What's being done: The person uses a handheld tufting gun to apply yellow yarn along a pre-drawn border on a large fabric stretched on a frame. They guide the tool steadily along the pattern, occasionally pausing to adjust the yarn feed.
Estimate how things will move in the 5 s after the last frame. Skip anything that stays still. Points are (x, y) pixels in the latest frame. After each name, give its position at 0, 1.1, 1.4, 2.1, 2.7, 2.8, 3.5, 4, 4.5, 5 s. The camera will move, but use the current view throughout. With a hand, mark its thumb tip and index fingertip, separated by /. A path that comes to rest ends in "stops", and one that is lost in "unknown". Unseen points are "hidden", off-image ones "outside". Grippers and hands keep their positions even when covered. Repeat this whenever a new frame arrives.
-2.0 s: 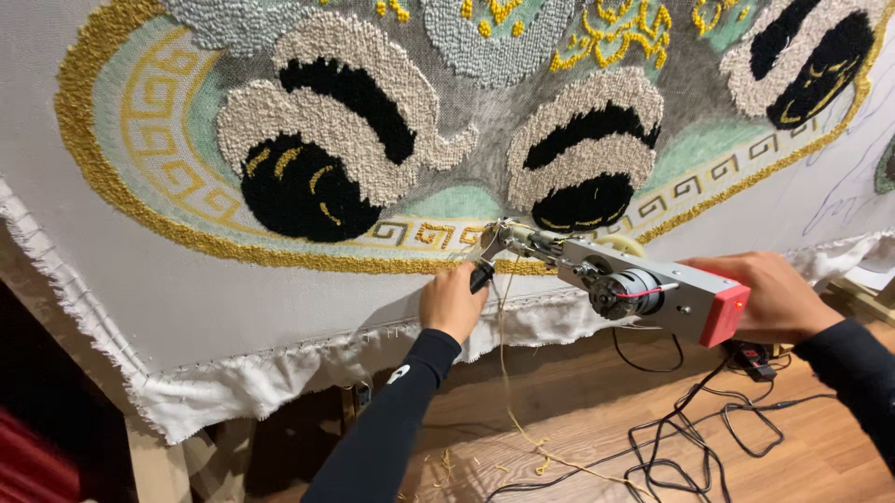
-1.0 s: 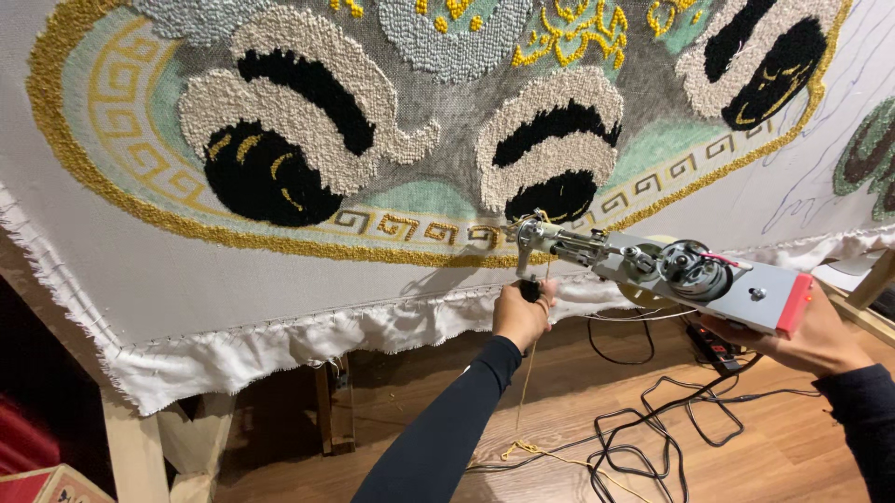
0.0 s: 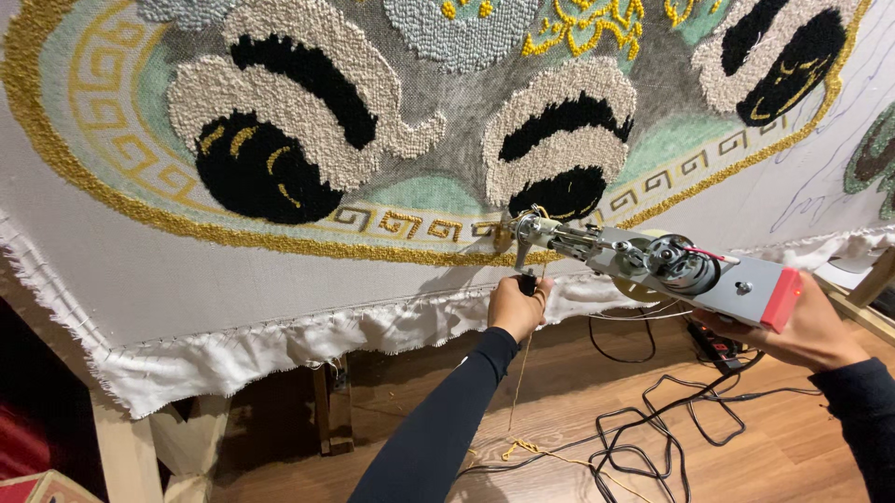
grey and red tufting gun: (666, 268) (663, 272) (648, 271) (635, 267) (631, 269) (629, 269) (623, 266) (620, 266) (613, 267) (611, 270)
left hand: (551, 281)/(543, 295) (535, 293)/(531, 304) (530, 289)/(525, 299) (516, 283)/(505, 289) (497, 269)/(481, 267) (496, 269)/(480, 266) (487, 268)/(466, 263) (483, 266)/(462, 260) (476, 268)/(457, 264) (478, 271)/(464, 268)
right hand: (702, 325)/(709, 286) (697, 330)/(704, 299) (691, 325)/(697, 288) (694, 299)/(686, 242) (695, 296)/(684, 249) (691, 297)/(680, 242) (685, 293)/(675, 240) (682, 298)/(670, 240) (673, 295)/(662, 242) (668, 301)/(655, 243)

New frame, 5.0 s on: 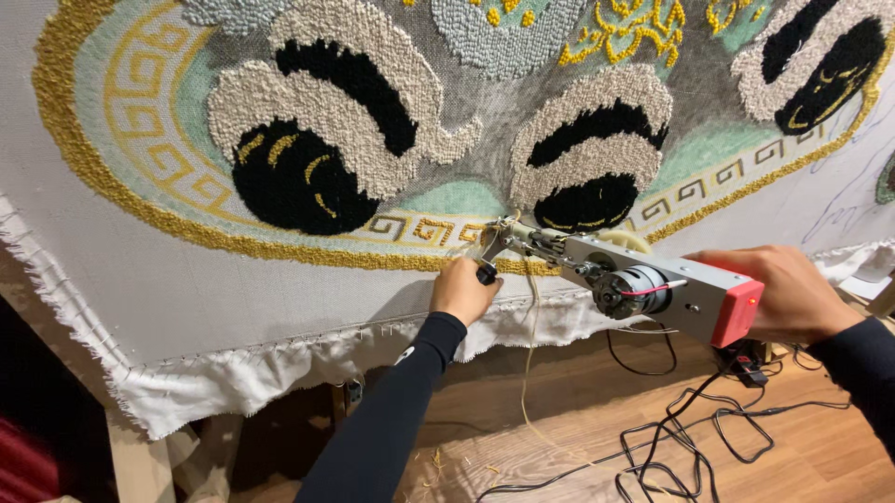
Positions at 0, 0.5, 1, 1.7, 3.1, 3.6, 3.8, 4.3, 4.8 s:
grey and red tufting gun: (640, 284) (712, 278) (723, 285) (706, 280) (718, 284) (696, 271) (677, 268) (666, 273) (664, 274)
left hand: (500, 282)/(486, 279) (584, 291)/(583, 300) (586, 303)/(582, 307) (576, 300)/(565, 315) (578, 321)/(565, 332) (574, 305)/(555, 314) (565, 295)/(534, 299) (527, 282)/(519, 287) (521, 285)/(510, 285)
right hand: (702, 317)/(687, 257) (746, 338)/(758, 297) (751, 350)/(768, 310) (732, 337)/(746, 296) (744, 342)/(759, 299) (724, 330)/(738, 288) (718, 328)/(724, 294) (726, 310)/(725, 252) (730, 314)/(719, 256)

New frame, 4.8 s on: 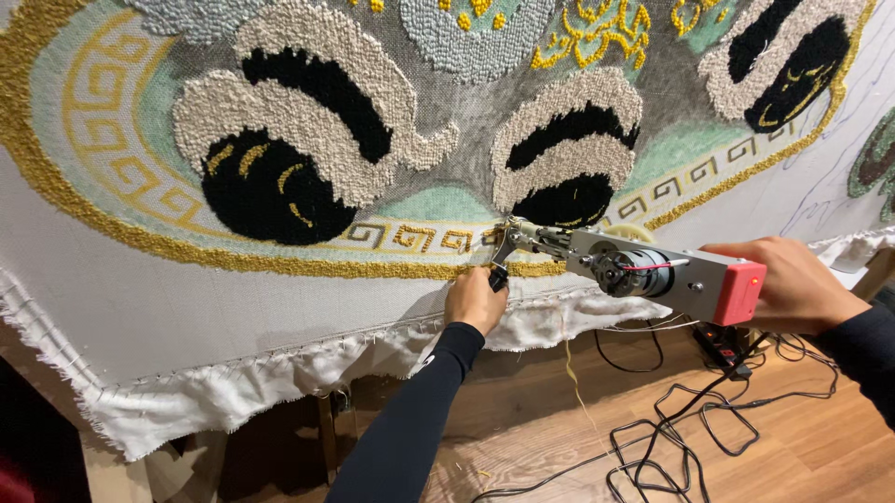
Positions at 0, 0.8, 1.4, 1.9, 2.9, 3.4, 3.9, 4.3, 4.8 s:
grey and red tufting gun: (645, 271) (640, 276) (650, 270) (737, 262) (746, 296) (735, 292) (746, 303) (732, 314) (682, 330)
left hand: (505, 287)/(494, 288) (498, 291)/(488, 290) (532, 291)/(509, 300) (592, 290)/(598, 295) (492, 250)/(481, 243) (496, 244)/(490, 250) (494, 263)/(484, 270) (490, 258)/(484, 231) (524, 306)/(509, 281)
right hand: (709, 308)/(697, 252) (703, 309)/(691, 251) (689, 314)/(697, 261) (760, 325)/(779, 325) (756, 350)/(747, 346) (747, 350)/(745, 352) (749, 358)/(728, 348) (739, 368)/(737, 373) (718, 386)/(683, 380)

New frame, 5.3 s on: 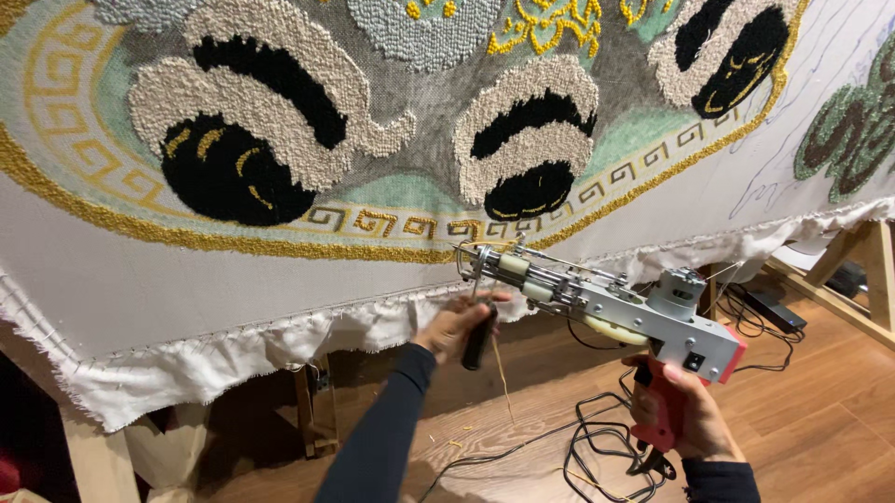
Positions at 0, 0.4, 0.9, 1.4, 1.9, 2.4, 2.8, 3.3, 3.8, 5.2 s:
grey and red tufting gun: (636, 320) (652, 323) (655, 327) (660, 316) (661, 269) (646, 202) (636, 203) (540, 261) (526, 324) (607, 320)
yellow yarn strand: (502, 377) (467, 260) (553, 228) (551, 376) (551, 376) (551, 376) (552, 349) (652, 362) hidden (483, 372)
left hand: (494, 317)/(509, 303) (451, 268)/(459, 267) (552, 207)/(562, 206) (457, 170)/(496, 173) (543, 280)/(547, 284) (520, 242)/(532, 242) (506, 237)/(516, 235) (440, 289)/(450, 295) (434, 342)/(444, 356) (493, 326)/(482, 319)
right hand: (668, 369)/(626, 361) (701, 375)/(647, 369) (706, 379)/(650, 376) (709, 369)/(656, 362) (719, 313)/(678, 312) (593, 370)/(566, 397) (560, 390)/(567, 400) (799, 328)/(817, 348) unknown

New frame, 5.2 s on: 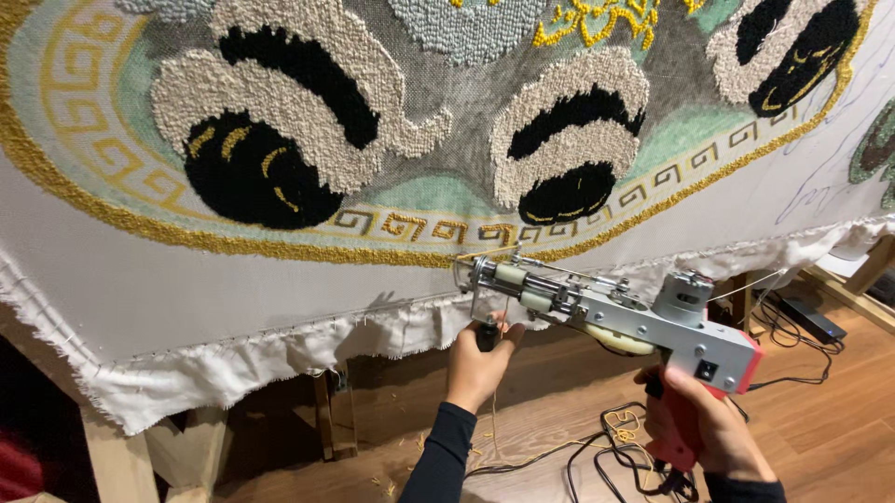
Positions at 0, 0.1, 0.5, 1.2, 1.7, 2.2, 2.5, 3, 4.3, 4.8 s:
grey and red tufting gun: (640, 328) (646, 328) (644, 331) (630, 317) (606, 301) (588, 301) (599, 304) (632, 325) (588, 299) (583, 300)
left hand: (518, 328)/(505, 319) (525, 325)/(505, 313) (522, 319)/(500, 317) (514, 308)/(493, 303) (494, 298)/(475, 294) (469, 275)/(448, 278) (479, 280)/(466, 287) (498, 306)/(484, 307) (468, 282)/(455, 287) (461, 275)/(450, 276)
right hand: (676, 373)/(645, 382) (679, 379)/(651, 388) (659, 379)/(644, 389) (642, 362)/(631, 370) (614, 351)/(622, 352) (578, 355)/(583, 370) (591, 362)/(584, 363) (641, 390)/(621, 388) (583, 359)/(593, 374) (575, 354)/(581, 373)

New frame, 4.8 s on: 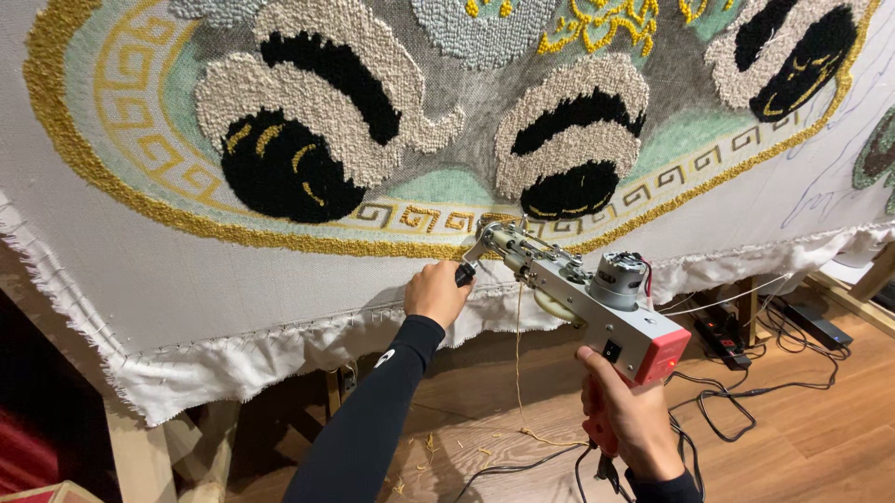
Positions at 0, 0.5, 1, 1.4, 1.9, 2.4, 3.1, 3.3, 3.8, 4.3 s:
grey and red tufting gun: (593, 300) (597, 297) (599, 299) (606, 296) (660, 307) (669, 308) (656, 313) (651, 312) (638, 305) (613, 293)
left hand: (473, 279)/(464, 280) (473, 277)/(461, 279) (472, 275)/(463, 272) (478, 273)/(466, 277) (553, 288)/(556, 286) (565, 284)/(553, 267) (547, 302)/(547, 310) (542, 307)/(539, 316) (534, 302)/(528, 312) (520, 289)/(516, 300)
right hand: (586, 352)/(592, 370) (587, 347)/(588, 360) (589, 347)/(591, 359) (596, 346)/(593, 353) (677, 358)/(649, 360) (688, 365)/(653, 364) (676, 367)/(639, 371) (671, 365)/(635, 369) (654, 355)/(621, 362) (620, 347)/(603, 351)

